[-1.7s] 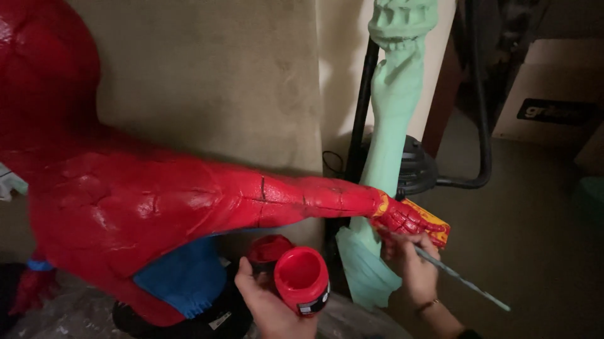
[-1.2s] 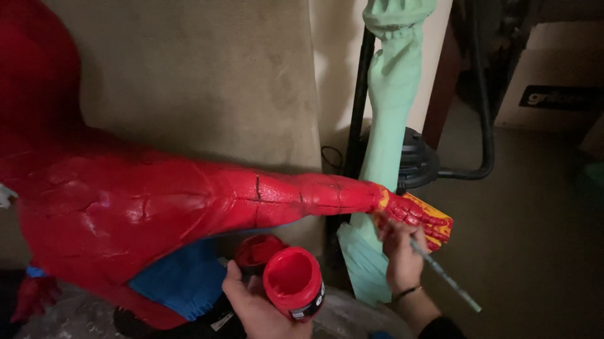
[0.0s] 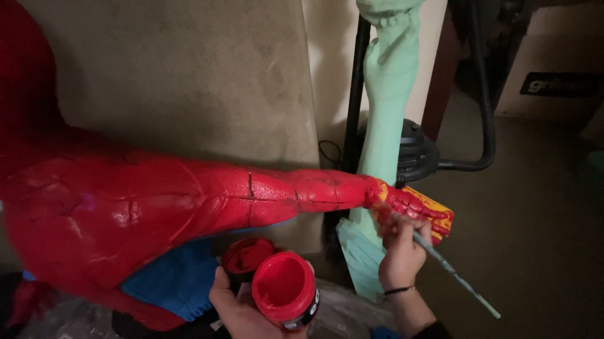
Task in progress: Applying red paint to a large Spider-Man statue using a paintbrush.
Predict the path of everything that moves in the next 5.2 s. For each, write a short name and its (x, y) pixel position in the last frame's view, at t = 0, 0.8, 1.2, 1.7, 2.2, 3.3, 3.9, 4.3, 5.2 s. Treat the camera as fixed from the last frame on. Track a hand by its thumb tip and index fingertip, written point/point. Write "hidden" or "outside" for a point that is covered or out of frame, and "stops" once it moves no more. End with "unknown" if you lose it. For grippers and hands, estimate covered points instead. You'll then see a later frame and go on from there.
long teal paintbrush: (439, 259) (410, 245) (395, 256) (393, 255) (342, 280) (377, 272) (358, 275) (358, 238) (380, 269)
jar of red paint: (285, 290) (276, 281) (273, 273) (263, 273) (252, 272) (247, 268) (229, 255) (220, 276) (222, 281)
black jar lid with red paint inside: (245, 258) (234, 254) (225, 254) (215, 254) (205, 256) (202, 252) (178, 238) (170, 259) (176, 266)
left hand: (218, 273)/(259, 247) (204, 271)/(240, 247) (196, 267)/(233, 236) (185, 271)/(228, 233) (173, 274)/(221, 238) (174, 267)/(221, 234) (145, 256)/(187, 217) (136, 275)/(177, 239) (144, 276)/(174, 246)
right hand: (403, 219)/(402, 225) (379, 219)/(378, 225) (375, 226)/(371, 230) (373, 225)/(369, 227) (327, 240)/(333, 240) (352, 228)/(355, 228) (314, 254)/(306, 245) (312, 226)/(309, 222) (326, 255)/(320, 245)

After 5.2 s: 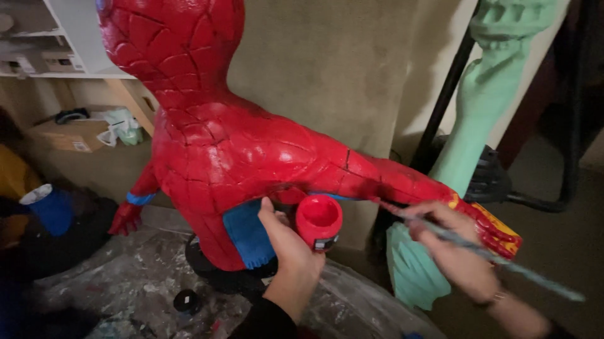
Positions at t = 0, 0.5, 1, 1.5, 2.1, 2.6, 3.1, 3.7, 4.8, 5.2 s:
long teal paintbrush: (469, 246) (420, 156) (461, 162) (477, 231) (464, 202) (453, 198) (439, 229) (437, 238) (380, 239) (413, 222)
jar of red paint: (319, 222) (329, 232) (336, 231) (306, 216) (298, 213) (297, 213) (297, 212) (296, 208) (266, 202) (267, 203)
black jar lid with red paint inside: (286, 200) (295, 202) (302, 202) (269, 193) (260, 190) (259, 190) (259, 190) (257, 188) (224, 185) (224, 187)
left hand: (263, 200)/(286, 184) (273, 206)/(301, 191) (278, 204)/(305, 190) (245, 196)/(273, 177) (236, 196)/(265, 180) (236, 195)/(263, 178) (236, 194)/(263, 176) (236, 191)/(261, 173) (200, 192)/(228, 169) (200, 194)/(227, 171)
right hand: (414, 224)/(409, 215) (362, 203)/(360, 201) (405, 181)/(393, 185) (421, 203)/(428, 202) (422, 182)/(428, 185) (415, 181)/(417, 184) (400, 200)/(404, 203) (396, 209)/(402, 211) (349, 198)/(355, 199) (382, 184)/(390, 184)

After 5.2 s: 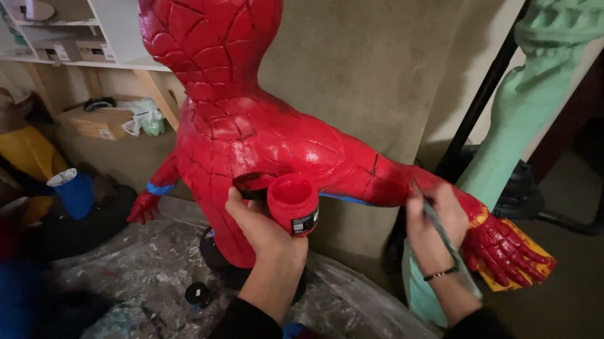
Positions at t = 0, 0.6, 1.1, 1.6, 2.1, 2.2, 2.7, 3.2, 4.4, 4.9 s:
long teal paintbrush: (444, 235) (418, 221) (412, 205) (404, 248) (406, 252) (373, 260) (415, 243) (386, 116) (377, 253) (357, 259)
jar of red paint: (293, 203) (297, 203) (294, 201) (295, 201) (287, 196) (284, 195) (279, 197) (300, 210) (269, 192) (265, 193)
black jar lid with red paint inside: (253, 184) (257, 183) (253, 181) (254, 183) (246, 179) (244, 179) (236, 181) (258, 187) (222, 185) (218, 187)
left hand: (229, 189)/(256, 169) (234, 189)/(260, 169) (230, 187)/(259, 166) (232, 187)/(260, 165) (223, 184)/(252, 160) (220, 184)/(248, 159) (212, 188)/(239, 166) (234, 193)/(265, 170) (199, 188)/(222, 168) (196, 191)/(218, 171)
right hand: (412, 193)/(420, 194) (388, 189)/(396, 187) (387, 173)/(394, 173) (391, 210)/(395, 209) (393, 215)/(400, 216) (362, 219)/(366, 216) (364, 212)/(367, 209) (326, 171)/(325, 171) (347, 227)/(345, 223) (335, 233)/(338, 228)

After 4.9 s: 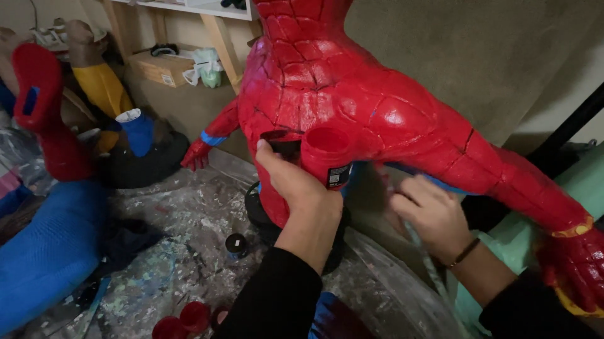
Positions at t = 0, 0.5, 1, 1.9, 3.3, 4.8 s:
long teal paintbrush: (419, 245) (403, 229) (420, 224) (379, 230) (380, 249) (399, 219)
jar of red paint: (327, 156) (322, 154) (317, 152) (312, 149) (300, 149) (298, 148)
black jar lid with red paint inside: (280, 142) (276, 141) (270, 139) (265, 138) (252, 141) (253, 138)
left hand: (259, 141)/(281, 125) (254, 140)/(275, 119) (247, 138)/(271, 119) (242, 137)/(267, 116) (228, 140)/(255, 114) (230, 138)/(256, 116)
right hand: (396, 212)/(404, 207) (395, 214)/(393, 205) (403, 204)/(411, 204) (376, 202)/(382, 199) (351, 198)/(358, 198) (382, 194)/(387, 192)

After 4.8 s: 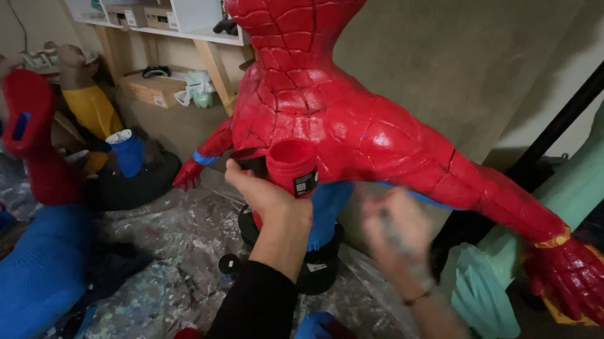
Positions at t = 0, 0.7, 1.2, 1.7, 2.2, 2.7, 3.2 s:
long teal paintbrush: (392, 234) (422, 233) (439, 232) (382, 243) (419, 257) (417, 258) (504, 279)
left hand: (227, 160)/(251, 137) (228, 159)/(252, 137) (224, 158)/(249, 135) (235, 158)/(257, 136) (234, 160)/(256, 139) (233, 161)/(256, 142) (241, 161)/(264, 141)
right hand: (374, 209)/(379, 207) (421, 192)/(423, 199) (430, 196)/(435, 194) (389, 223)/(397, 218) (394, 213)/(404, 218) (395, 212)/(403, 217) (462, 220)/(466, 228)

